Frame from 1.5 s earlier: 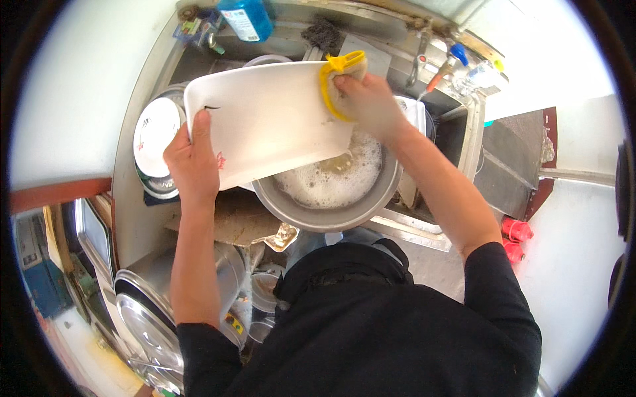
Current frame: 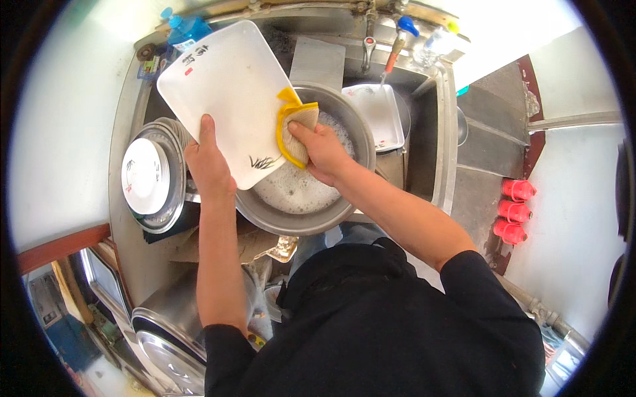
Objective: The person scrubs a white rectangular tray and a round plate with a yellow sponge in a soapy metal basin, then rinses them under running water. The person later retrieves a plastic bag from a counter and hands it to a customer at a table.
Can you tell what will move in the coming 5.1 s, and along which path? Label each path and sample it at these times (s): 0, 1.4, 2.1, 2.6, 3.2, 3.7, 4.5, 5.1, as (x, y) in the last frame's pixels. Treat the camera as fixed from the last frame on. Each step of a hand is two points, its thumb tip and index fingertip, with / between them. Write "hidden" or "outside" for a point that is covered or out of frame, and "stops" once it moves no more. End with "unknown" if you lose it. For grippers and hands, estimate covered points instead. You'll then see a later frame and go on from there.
white rectangular tray: (231, 103) (258, 169) (253, 170) (251, 157) (249, 150) (245, 157) (245, 155) (249, 153)
yellow-edged sponge: (296, 129) (258, 153) (277, 148) (248, 151) (225, 168) (289, 149) (245, 152) (229, 142)
left hand: (206, 115)/(216, 114) (218, 158)/(227, 155) (218, 159)/(226, 158) (199, 149)/(220, 146) (202, 146)/(217, 144) (206, 155)/(214, 149) (204, 150)/(217, 148) (200, 146)/(218, 144)
right hand: (290, 124)/(283, 123) (254, 154)/(255, 154) (275, 152)/(277, 146) (246, 149)/(251, 143) (231, 178)/(230, 171) (301, 163)/(300, 155) (250, 160)/(249, 143) (231, 140)/(230, 136)

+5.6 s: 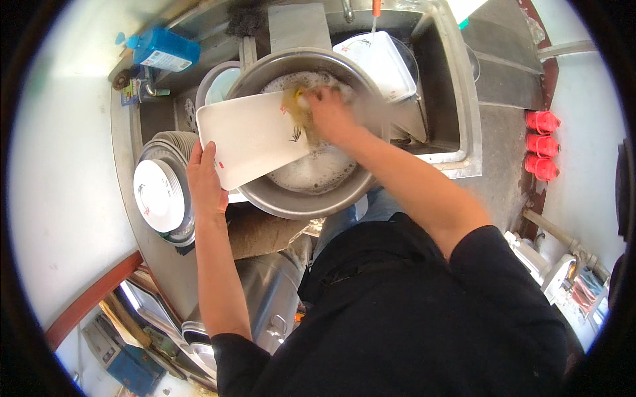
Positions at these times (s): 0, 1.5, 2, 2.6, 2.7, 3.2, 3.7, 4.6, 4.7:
white rectangular tray: (256, 138) (258, 139) (260, 144) (277, 140) (277, 140) (248, 162) (202, 162) (212, 114) (213, 125)
yellow-edged sponge: (299, 105) (236, 130) (243, 101) (245, 101) (262, 109) (255, 95) (263, 77) (263, 84) (253, 85)
left hand: (210, 142)/(214, 133) (258, 154)/(236, 134) (266, 168)/(252, 149) (287, 155)/(276, 139) (287, 164)/(273, 145) (249, 203)/(239, 190) (193, 229)/(173, 212) (175, 183)/(190, 149) (188, 163)/(196, 138)
right hand: (310, 109)/(313, 101) (241, 136)/(234, 119) (240, 101)/(232, 91) (245, 96)/(250, 96) (247, 88)/(257, 92) (241, 87)/(259, 91) (234, 49)/(229, 72) (252, 49)/(241, 81) (236, 57)/(235, 88)

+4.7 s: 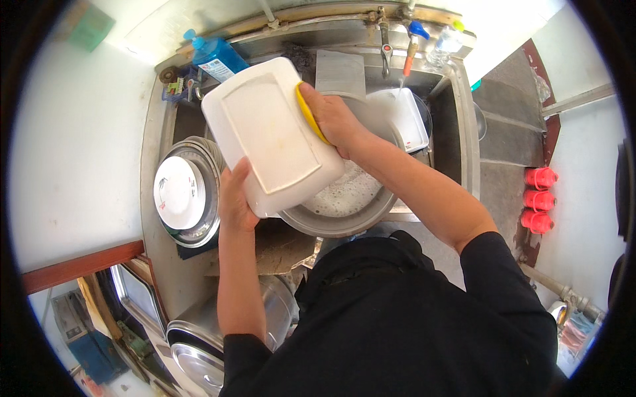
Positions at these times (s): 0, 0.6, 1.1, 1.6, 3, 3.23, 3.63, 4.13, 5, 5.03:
white rectangular tray: (270, 136) (249, 127) (278, 155) (272, 151) (291, 177) (256, 158) (394, 120) (420, 130) (397, 110) (397, 110)
yellow-edged sponge: (309, 113) (286, 130) (304, 125) (281, 137) (297, 128) (318, 153) (325, 168) (325, 168) (316, 175) (314, 176)
left hand: (246, 160)/(250, 144) (255, 140)/(251, 126) (256, 163)/(262, 148) (278, 175)/(277, 155) (271, 189)/(279, 180) (254, 175)/(256, 165) (409, 185)/(415, 159) (308, 197)/(302, 182) (191, 212)/(196, 214) (190, 213)/(195, 215)
right hand: (303, 87)/(291, 112) (282, 140)/(288, 106) (288, 142)/(304, 100) (269, 152)/(294, 81) (293, 117)/(289, 110) (316, 144)/(321, 132) (409, 139)/(404, 134) (429, 114)/(429, 117) (331, 192)/(318, 176) (331, 185)/(320, 169)

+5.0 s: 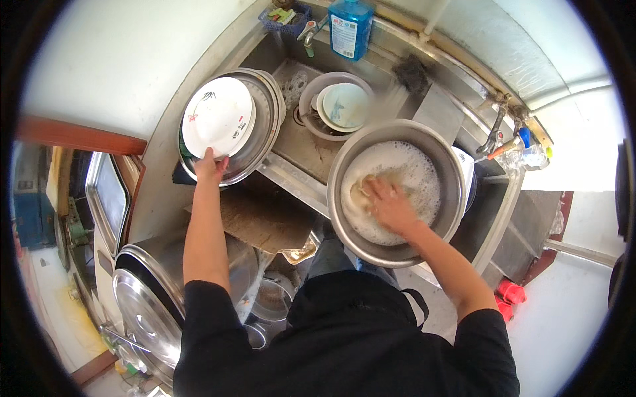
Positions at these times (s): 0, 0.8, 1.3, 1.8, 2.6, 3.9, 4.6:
yellow-edged sponge: (370, 192) (399, 189) (407, 189) (421, 183) (427, 166) (419, 158) (417, 160)
round white plate with flower print: (217, 118) (215, 119) (206, 121) (321, 135) (403, 203) (382, 194) (382, 190)
left hand: (210, 145)/(213, 150) (203, 149)/(199, 152) (185, 148)/(186, 146) (265, 145)/(268, 138) (396, 197)/(393, 192) (375, 191)/(376, 179) (371, 192)/(368, 183)
right hand: (374, 207)/(372, 186) (391, 198)/(397, 188) (397, 202)/(406, 193) (404, 192)/(412, 183) (427, 167)/(419, 153) (419, 149)/(404, 154) (414, 153)/(403, 155)

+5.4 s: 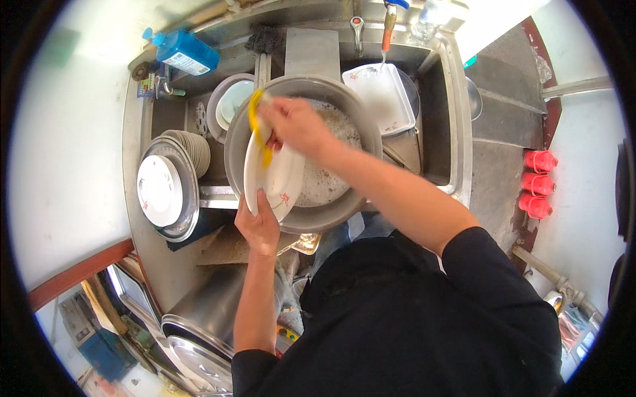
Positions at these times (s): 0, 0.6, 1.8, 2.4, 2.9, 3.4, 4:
yellow-edged sponge: (261, 123) (257, 129) (234, 164) (314, 130) (249, 159) (254, 169) (247, 168)
round white plate with flower print: (274, 167) (275, 161) (265, 157) stops
left hand: (258, 190)/(256, 184) (257, 179)/(254, 171) (229, 166)/(236, 166) (233, 164)/(235, 160) (230, 159)/(232, 148) (234, 163)/(240, 158) (232, 156)/(237, 150)
right hand: (263, 110)/(264, 125) (260, 120)/(261, 127) (248, 171)/(243, 164) (322, 145)/(325, 139) (258, 168)/(258, 161) (256, 176)/(257, 170) (256, 170)/(261, 164)

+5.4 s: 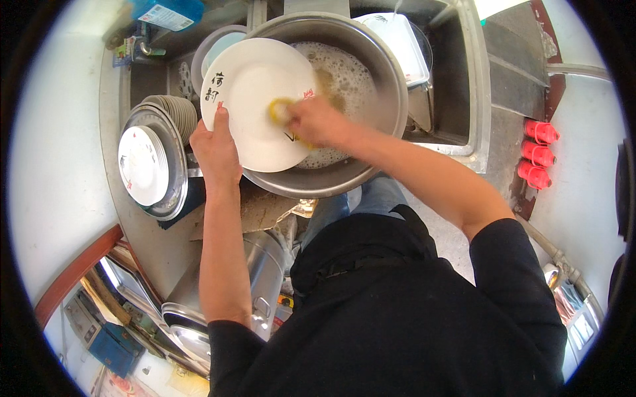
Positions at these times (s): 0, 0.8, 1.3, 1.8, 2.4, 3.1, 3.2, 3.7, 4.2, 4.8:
yellow-edged sponge: (284, 114) (288, 122) (288, 118) (323, 65) (230, 105) (266, 66) (232, 102) (271, 45) (296, 22) (302, 44)
round white plate with flower print: (260, 104) (262, 101) (263, 100) (267, 101) (270, 98) (267, 101) (266, 101) (267, 101) (187, 72) (195, 52)
left hand: (222, 107)/(227, 104) (223, 104)/(229, 101) (224, 102)/(230, 100) (228, 105)/(228, 102) (223, 101)/(226, 106) (223, 101)/(224, 106) (221, 104)/(223, 110) (234, 103)/(226, 100) (108, 113)/(115, 104) (129, 113)/(143, 102)
right hand: (290, 123)/(290, 117) (285, 139)/(290, 131) (287, 134)/(290, 128) (335, 88)/(334, 81) (238, 109)/(237, 97) (266, 82)/(261, 68) (250, 114)/(238, 90) (275, 58)/(269, 46) (282, 24)/(264, 26) (286, 40)/(265, 39)

